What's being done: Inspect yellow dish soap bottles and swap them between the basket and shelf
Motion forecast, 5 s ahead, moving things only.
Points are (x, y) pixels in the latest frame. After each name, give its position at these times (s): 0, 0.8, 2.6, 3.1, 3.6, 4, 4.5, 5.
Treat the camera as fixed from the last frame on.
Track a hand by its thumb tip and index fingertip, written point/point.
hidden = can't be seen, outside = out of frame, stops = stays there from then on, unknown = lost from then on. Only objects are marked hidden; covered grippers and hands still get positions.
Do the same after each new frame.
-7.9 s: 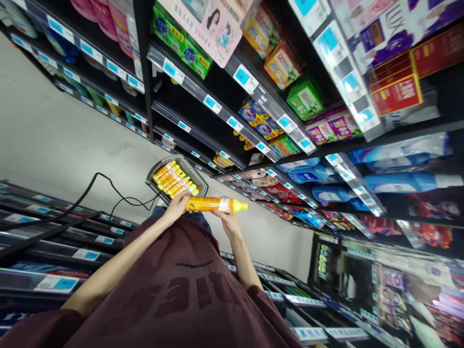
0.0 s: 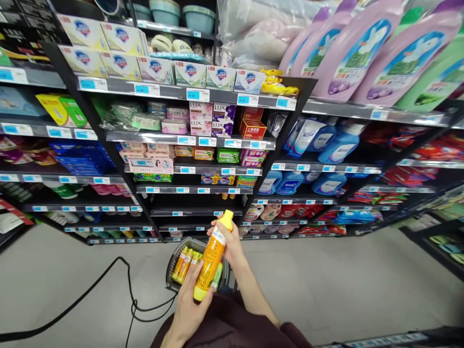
yellow dish soap bottle: (212, 256) (215, 263) (214, 283) (213, 284) stops
left hand: (210, 286)/(202, 262) (217, 300)/(206, 277) (204, 287)/(215, 301) (204, 286)/(216, 298) (201, 286)/(217, 295) stops
right hand: (218, 222)/(220, 217) (219, 229)/(219, 224) (212, 236)/(205, 249) (212, 237)/(204, 248) (209, 237)/(206, 250) (209, 237)/(204, 252) stops

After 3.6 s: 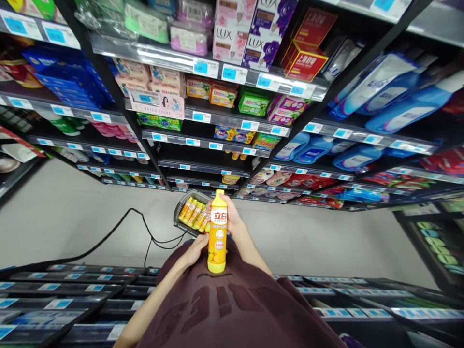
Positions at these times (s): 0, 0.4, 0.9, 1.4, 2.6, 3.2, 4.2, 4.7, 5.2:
yellow dish soap bottle: (218, 233) (217, 233) (216, 232) (217, 233) (217, 232) (217, 233) (218, 232) (225, 218) (220, 219)
left hand: (209, 234)/(222, 242) (209, 233)/(222, 243) (208, 233)/(222, 243) (209, 233)/(223, 241) (209, 233)/(223, 241) (209, 232)/(222, 237) (208, 234)/(212, 221) (221, 245)/(215, 220) (218, 252)/(217, 227)
right hand: (220, 193)/(216, 205) (220, 193)/(214, 206) (217, 194)/(211, 206) (219, 193)/(212, 206) (218, 195)/(212, 205) (219, 194)/(212, 205) (221, 192)/(213, 206) (249, 188)/(238, 195) (238, 189)/(226, 193)

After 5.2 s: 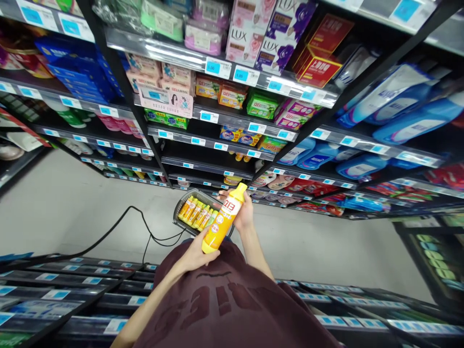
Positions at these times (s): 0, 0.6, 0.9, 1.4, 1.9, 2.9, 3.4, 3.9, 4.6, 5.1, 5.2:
yellow dish soap bottle: (223, 219) (226, 215) (226, 221) (225, 226) (224, 224) (227, 225) (231, 229) (224, 218) (223, 226) (218, 222) (219, 222)
left hand: (220, 252)/(219, 227) (222, 242)/(217, 222) (216, 247)/(223, 243) (224, 264)/(218, 259) (223, 261)/(221, 255) (225, 263)/(222, 251) (223, 268)/(225, 244) (221, 244)/(215, 226) (209, 249)/(223, 254) (217, 259)/(223, 249) (218, 258)/(222, 249)
right hand: (244, 191)/(231, 194) (240, 195)/(231, 196) (246, 194)/(228, 193) (240, 192)/(221, 199) (238, 190)/(218, 196) (252, 196)/(227, 197) (255, 204)/(232, 201) (236, 194)/(229, 192) (241, 195)/(229, 194) (230, 191)/(221, 197) (230, 191)/(221, 197)

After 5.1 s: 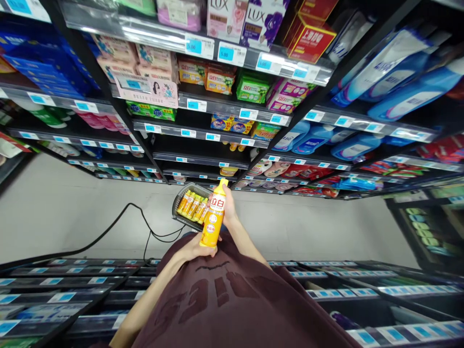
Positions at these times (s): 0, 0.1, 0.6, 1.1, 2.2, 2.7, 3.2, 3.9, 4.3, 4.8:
yellow dish soap bottle: (214, 216) (215, 216) (215, 215) (215, 215) (219, 214) (214, 218) (222, 220) (221, 214) (216, 216) (223, 210)
left hand: (215, 252)/(220, 242) (216, 251)/(220, 242) (215, 249)/(215, 247) (215, 249)/(212, 252) (219, 247)/(213, 241) (208, 251)/(213, 249) (216, 248)/(222, 242) (216, 240)/(214, 231) (201, 237)/(217, 240) (217, 236)/(210, 215)
right hand: (224, 184)/(215, 190) (224, 184)/(215, 190) (225, 184)/(216, 190) (225, 184)/(216, 190) (230, 187)/(218, 187) (228, 185)/(216, 187) (239, 186)/(231, 190) (244, 185)/(229, 184) (241, 182)/(227, 185) (241, 179)/(234, 185)

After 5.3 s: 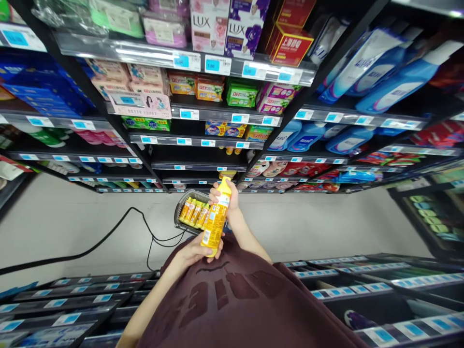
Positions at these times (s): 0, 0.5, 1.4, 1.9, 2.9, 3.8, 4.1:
yellow dish soap bottle: (217, 217) (215, 206) (214, 204) (219, 211) (211, 204) (215, 206) (216, 206)
left hand: (213, 253)/(222, 239) (220, 242)/(223, 229) (221, 240)/(219, 227) (227, 244)/(220, 236) unknown
right hand: (226, 179)/(219, 187) (221, 168)/(212, 178) (214, 172)/(210, 180) (222, 179)/(218, 186) (217, 174)/(213, 181) (216, 202)/(220, 191) (215, 207)/(221, 196)

